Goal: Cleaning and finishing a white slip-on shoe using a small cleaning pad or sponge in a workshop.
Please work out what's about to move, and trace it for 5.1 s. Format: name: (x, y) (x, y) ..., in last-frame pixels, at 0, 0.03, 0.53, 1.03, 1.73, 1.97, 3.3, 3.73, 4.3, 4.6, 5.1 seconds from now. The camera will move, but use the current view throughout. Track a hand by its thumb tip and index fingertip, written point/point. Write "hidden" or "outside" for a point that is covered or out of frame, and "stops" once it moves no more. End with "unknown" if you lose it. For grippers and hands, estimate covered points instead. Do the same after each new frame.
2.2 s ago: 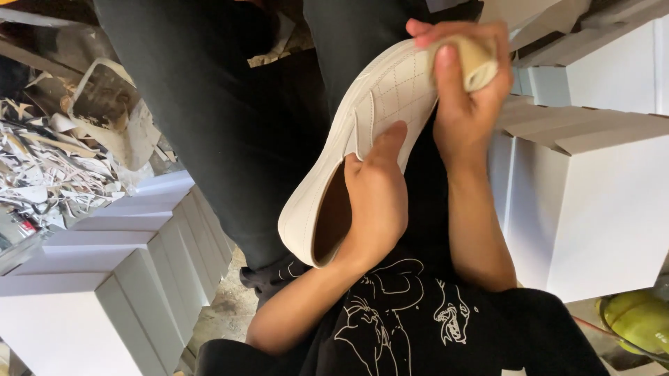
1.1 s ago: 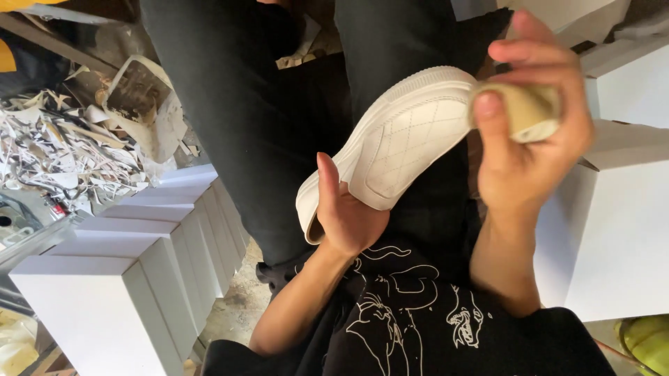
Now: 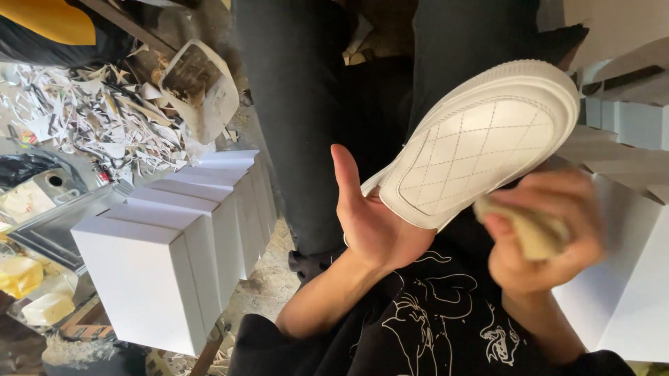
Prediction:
white quilted slip-on shoe: (460, 151) (460, 152) (412, 164) (376, 176) (382, 180) (371, 181) (383, 191) (371, 189) (369, 177) (364, 173) (411, 163)
rolled tan cleaning pad: (525, 227) (540, 210) (599, 195) (434, 176) (436, 240) (420, 241) (483, 212) (440, 204) (553, 176) (585, 182) (540, 83)
left hand: (335, 151)/(449, 134) (332, 153)/(446, 134) (297, 190)/(397, 144) (318, 218)/(393, 160) (470, 224)/(416, 227) (463, 304)/(420, 221) (386, 250)/(421, 240) (407, 242)/(425, 240) (391, 282)/(399, 212) (302, 171)/(376, 151) (344, 162)/(412, 138)
right hand: (485, 207)/(492, 201) (496, 194)/(509, 185) (553, 179)/(579, 158) (388, 161)/(406, 154) (422, 223)/(423, 197) (393, 225)/(403, 220) (454, 217)/(454, 193) (435, 201)/(418, 185) (512, 181)/(519, 157) (565, 181)/(567, 156) (503, 84)/(522, 84)

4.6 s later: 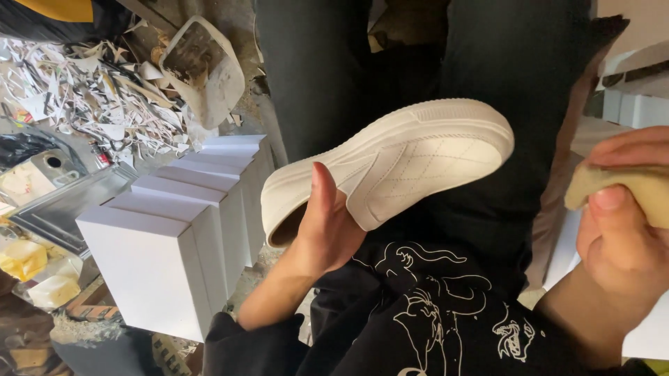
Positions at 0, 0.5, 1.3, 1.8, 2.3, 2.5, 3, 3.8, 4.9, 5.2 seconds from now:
white quilted slip-on shoe: (385, 169) (434, 159) (434, 161) (448, 156) (443, 150) (445, 151) (442, 139) (394, 215) (397, 183) (394, 181)
rolled tan cleaning pad: (624, 191) (591, 80) (505, 145) (568, 99) (569, 60) (515, 154) (522, 121) (358, 194) (419, 187) (423, 200)
left hand: (318, 166)/(396, 145) (363, 156)/(436, 132) (379, 156)/(448, 129) (398, 152)/(456, 121) (392, 154)/(437, 120) (381, 148)/(439, 115) (375, 135)/(440, 111) (414, 260)/(421, 244) (405, 210)/(407, 201) (389, 190)/(395, 190)
right hand: (601, 188)/(607, 161) (546, 78)/(569, 80) (510, 119)/(532, 106) (540, 78)/(564, 76) (539, 63)/(574, 43) (497, 127)/(513, 119) (494, 97)/(526, 95) (373, 173)/(347, 178) (385, 177)/(382, 167) (400, 180)/(399, 166)

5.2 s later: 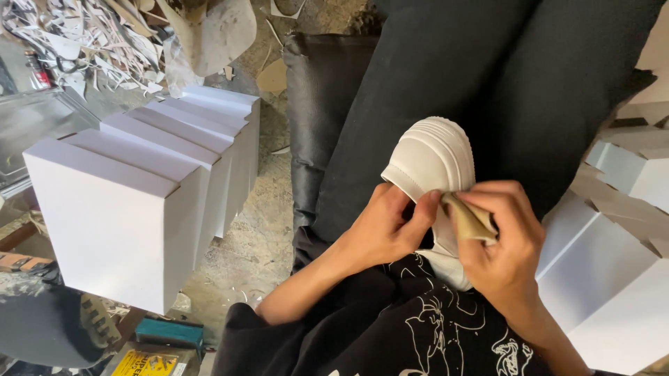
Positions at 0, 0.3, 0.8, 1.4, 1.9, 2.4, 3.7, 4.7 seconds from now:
white quilted slip-on shoe: (439, 193) (438, 193) (433, 197) (451, 198) (477, 179) (498, 186) (468, 169) (453, 150)
rolled tan cleaning pad: (469, 217) (463, 218) (451, 233) (514, 275) (566, 198) (630, 183) (553, 259) (463, 212)
left hand: (433, 201)/(436, 202) (429, 197)/(435, 197) (409, 215)/(435, 186) (427, 201)/(442, 189) (485, 225)/(500, 210) (489, 235)/(495, 233) (441, 268)/(443, 257) (431, 250)/(439, 235)
right hand: (444, 193)/(451, 180) (450, 205)/(455, 189) (444, 220)/(432, 204) (503, 264)/(487, 245) (531, 175)/(551, 171) (587, 177)/(612, 165) (520, 254)/(538, 235) (442, 216)/(443, 202)

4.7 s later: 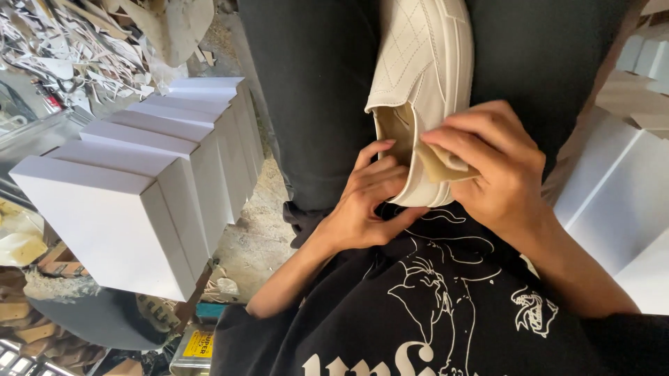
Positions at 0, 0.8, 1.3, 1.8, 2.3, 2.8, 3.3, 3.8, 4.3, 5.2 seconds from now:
white quilted slip-on shoe: (423, 94) (425, 84) (439, 102) (428, 96) (434, 96) (444, 94) (436, 89) (436, 93) (433, 94) (426, 93)
rolled tan cleaning pad: (444, 162) (541, 100) (506, 189) (466, 141) (591, 89) (532, 146) (434, 187) (473, 146) (513, 139) (529, 143)
left hand: (419, 209)/(423, 191) (426, 119)/(438, 84) (379, 145)/(431, 110) (378, 141)/(439, 115) (435, 155)/(436, 106) (428, 143)/(437, 115) (396, 138)/(420, 119) (389, 145)/(427, 102) (422, 138)/(430, 103) (408, 134)/(417, 101)
right hand: (424, 170)/(419, 154) (510, 103)/(527, 77) (469, 180)/(488, 159) (447, 114)/(460, 117) (549, 78)/(572, 54) (501, 142)/(514, 124) (420, 173)/(422, 160) (448, 120)/(461, 109) (472, 130)/(498, 114) unknown

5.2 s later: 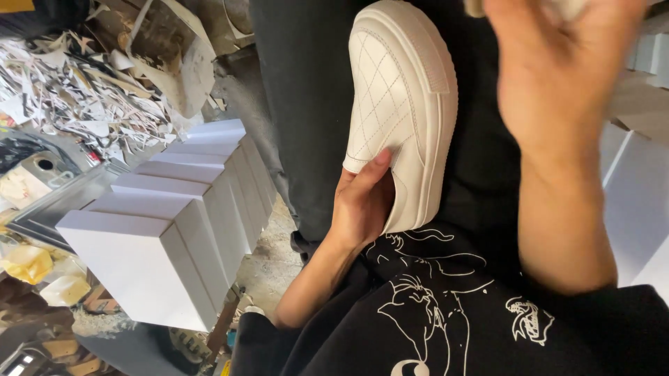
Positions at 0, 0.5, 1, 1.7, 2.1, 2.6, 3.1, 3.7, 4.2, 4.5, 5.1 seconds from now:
white quilted slip-on shoe: (402, 117) (409, 119) (400, 118) outside outside outside outside outside hidden hidden hidden
white quilted slip-on shoe: hidden hidden hidden hidden hidden hidden hidden outside (286, 173) (289, 175) (275, 158)
rolled tan cleaning pad: (497, 161) (506, 163) (418, 149) (560, 44) (568, 52) (559, 46) (557, 49) (569, 49) (453, 87) (408, 113) (366, 164)
left hand: (386, 161)/(394, 126) (387, 168)/(396, 132) (392, 164)/(402, 132) outside outside outside outside outside (309, 218)/(314, 179) (316, 219)/(317, 179) (283, 219)/(294, 156)

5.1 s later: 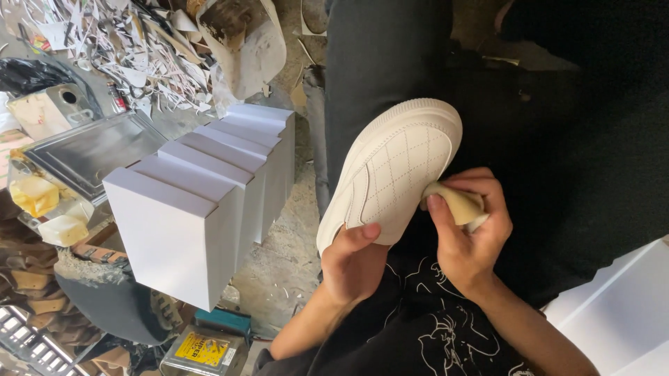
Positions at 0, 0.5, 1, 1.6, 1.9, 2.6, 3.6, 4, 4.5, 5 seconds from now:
white quilted slip-on shoe: (389, 180) (388, 177) (397, 180) (390, 170) (395, 172) (490, 143) (496, 125) (496, 126) (507, 120) (509, 118)
rolled tan cleaning pad: (457, 205) (490, 109) (473, 223) (399, 270) (422, 222) (588, 206) (549, 175) (545, 186) (566, 165) (553, 178)
left hand: (375, 234)/(399, 180) (353, 227)/(377, 172) (339, 216)/(380, 174) (339, 216)/(374, 176) (340, 222)/(377, 176) (472, 206)/(482, 134) (474, 191)/(478, 128) (479, 190)/(478, 125) (486, 181)/(491, 116) (486, 180)/(491, 118)
right hand: (435, 191)/(451, 187) (455, 110)/(482, 102) (451, 191)/(467, 192) (385, 240)/(383, 243) (408, 197)/(408, 197) (565, 204)/(580, 193) (527, 158)/(545, 165) (524, 171)/(541, 164) (544, 151)/(556, 141) (536, 158)/(550, 151)

